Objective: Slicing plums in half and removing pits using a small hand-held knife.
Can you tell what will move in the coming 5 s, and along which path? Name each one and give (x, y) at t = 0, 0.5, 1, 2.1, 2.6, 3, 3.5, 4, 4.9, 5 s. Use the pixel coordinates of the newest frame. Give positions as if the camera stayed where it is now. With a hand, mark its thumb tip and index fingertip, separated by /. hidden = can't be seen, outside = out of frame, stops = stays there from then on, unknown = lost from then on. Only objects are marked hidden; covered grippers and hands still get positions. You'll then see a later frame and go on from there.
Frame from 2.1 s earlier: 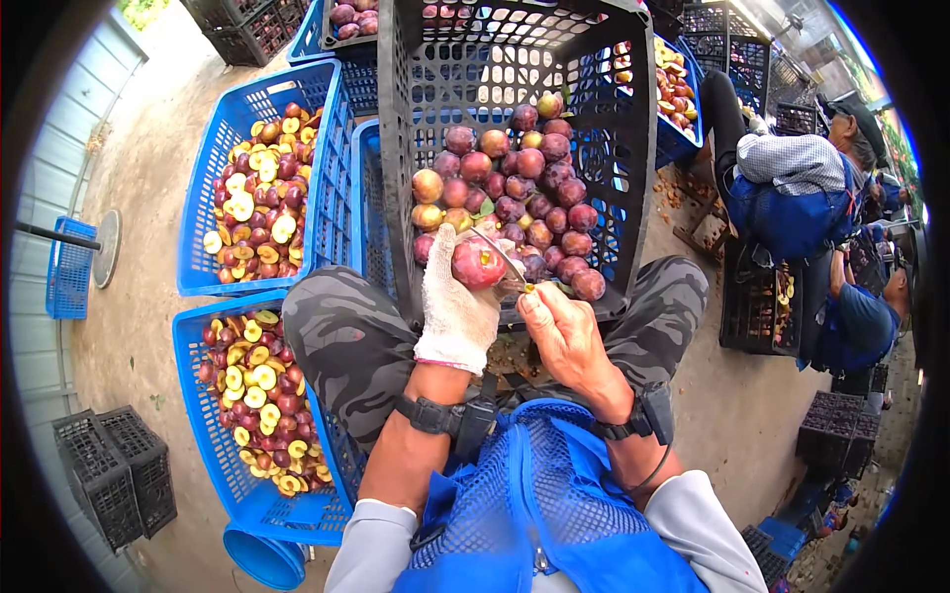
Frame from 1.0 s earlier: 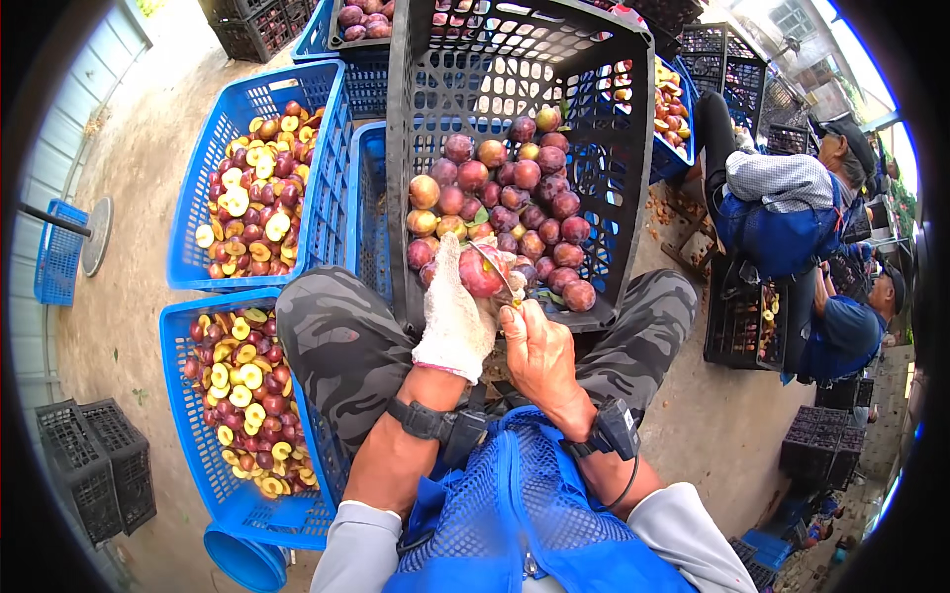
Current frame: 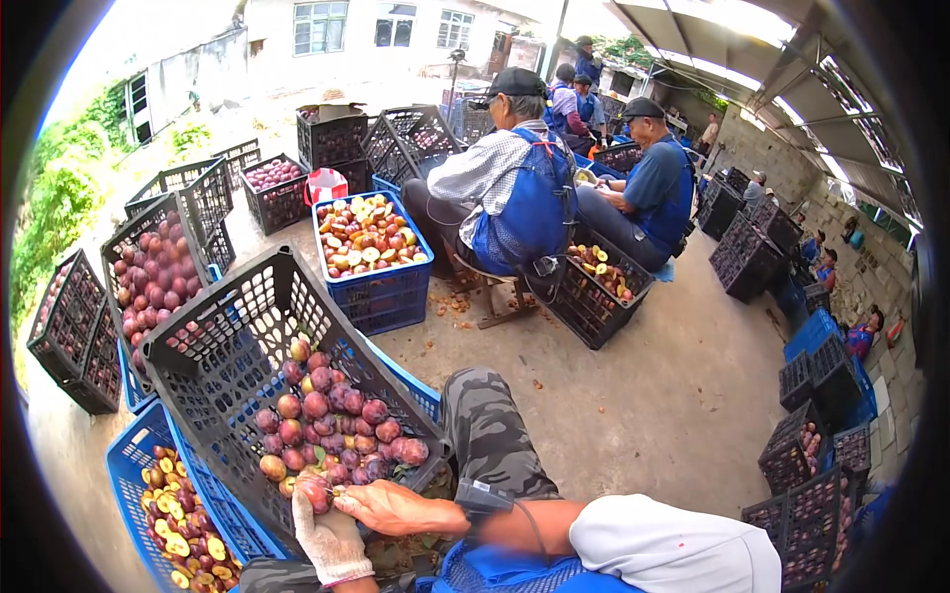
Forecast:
small curved knife: (335, 494) (339, 484) (326, 488) hidden hidden hidden hidden hidden (354, 475) (347, 468)
red-yellow plum: (313, 494) (326, 497) (307, 488) (344, 478) (345, 475) (319, 452) (333, 428) (360, 465) (325, 467) (317, 457)
left hand: (293, 494)/(308, 486) (315, 493)/(321, 473) (285, 486)/(306, 478) (312, 481)/(345, 465) (315, 479)/(346, 458) (288, 455)/(322, 430) (301, 423)/(345, 406) (332, 469)/(375, 437) (300, 465)/(324, 448) (293, 457)/(319, 439)
right hand: (339, 497)/(344, 497) (353, 494)/(368, 503) (340, 490)/(347, 502) (378, 497)/(374, 504) (374, 486)/(375, 495) (367, 501)/(349, 480) (357, 464)/(348, 465) (371, 483)/(356, 495) (363, 483)/(369, 497) (358, 473)/(366, 489)

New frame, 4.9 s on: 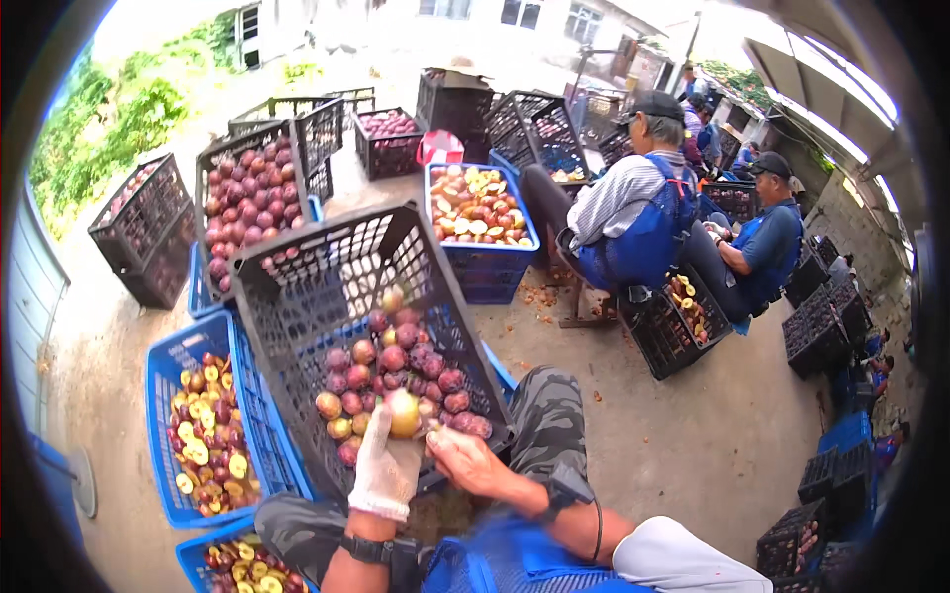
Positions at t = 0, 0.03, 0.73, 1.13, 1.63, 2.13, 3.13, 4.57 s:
small curved knife: (426, 428) (423, 420) (424, 425) (454, 438) (437, 419) (470, 369) (316, 426) (381, 419)
red-yellow plum: (401, 414) (398, 402) (383, 415) (410, 435) (408, 408) (373, 401) hidden (413, 430)
left hand: (378, 405)/(406, 395) (374, 396)/(406, 385) (369, 420)/(380, 379) (422, 452)/(418, 410) (387, 401)/(410, 393) (341, 390)/(375, 375) (339, 421)/(350, 409) (404, 416)/(416, 419)
right hand: (433, 439)/(431, 454) (433, 429)/(432, 445) (423, 433)/(427, 436) (462, 448)/(477, 447) (440, 438)/(453, 446) (454, 414)/(466, 410) (348, 432)/(356, 420) (398, 431)/(398, 414)

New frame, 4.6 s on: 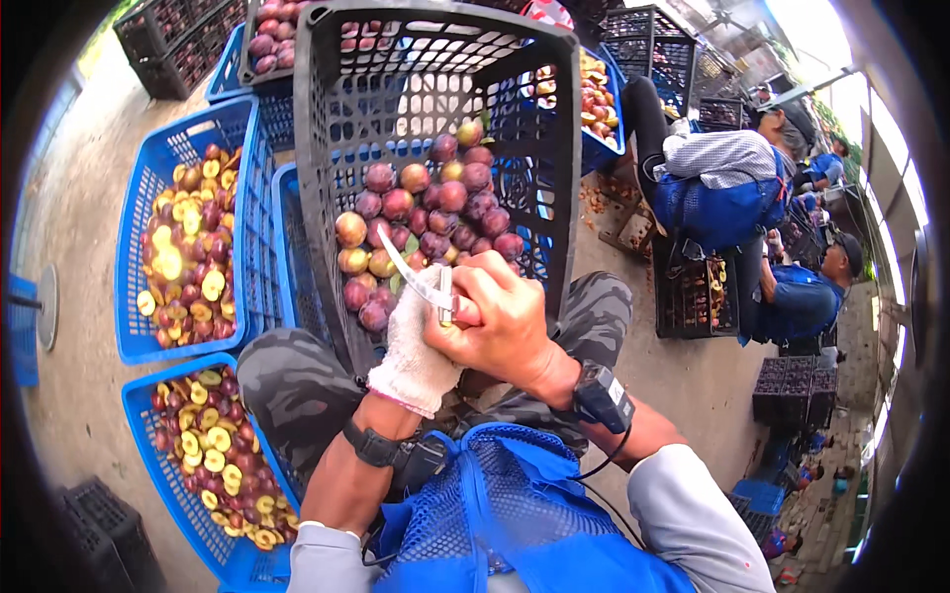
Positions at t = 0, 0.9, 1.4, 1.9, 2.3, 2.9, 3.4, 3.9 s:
small curved knife: (423, 285) (547, 221) (383, 269) (413, 181) (401, 161) (396, 273) (403, 278) (410, 270)
yellow-fleshed plum half: hidden (502, 285) (351, 326) hidden hidden hidden hidden hidden
reddish plum: hidden hidden hidden (408, 213) (385, 190) (383, 286) (395, 288) (411, 284)
left hand: (448, 287)/(460, 294) (422, 267)/(463, 286) (75, 357)/(78, 311) (203, 311)/(224, 290) (310, 277)/(347, 263) (345, 254)/(378, 244) (377, 270)/(399, 265) (381, 249)/(421, 253)
right hand: (440, 305)/(451, 284) (525, 255)/(499, 268) (349, 304)/(342, 319) (393, 212)/(406, 214) (384, 196)/(390, 188) (417, 305)/(427, 303) (418, 310)/(420, 309) (417, 317)/(423, 324)

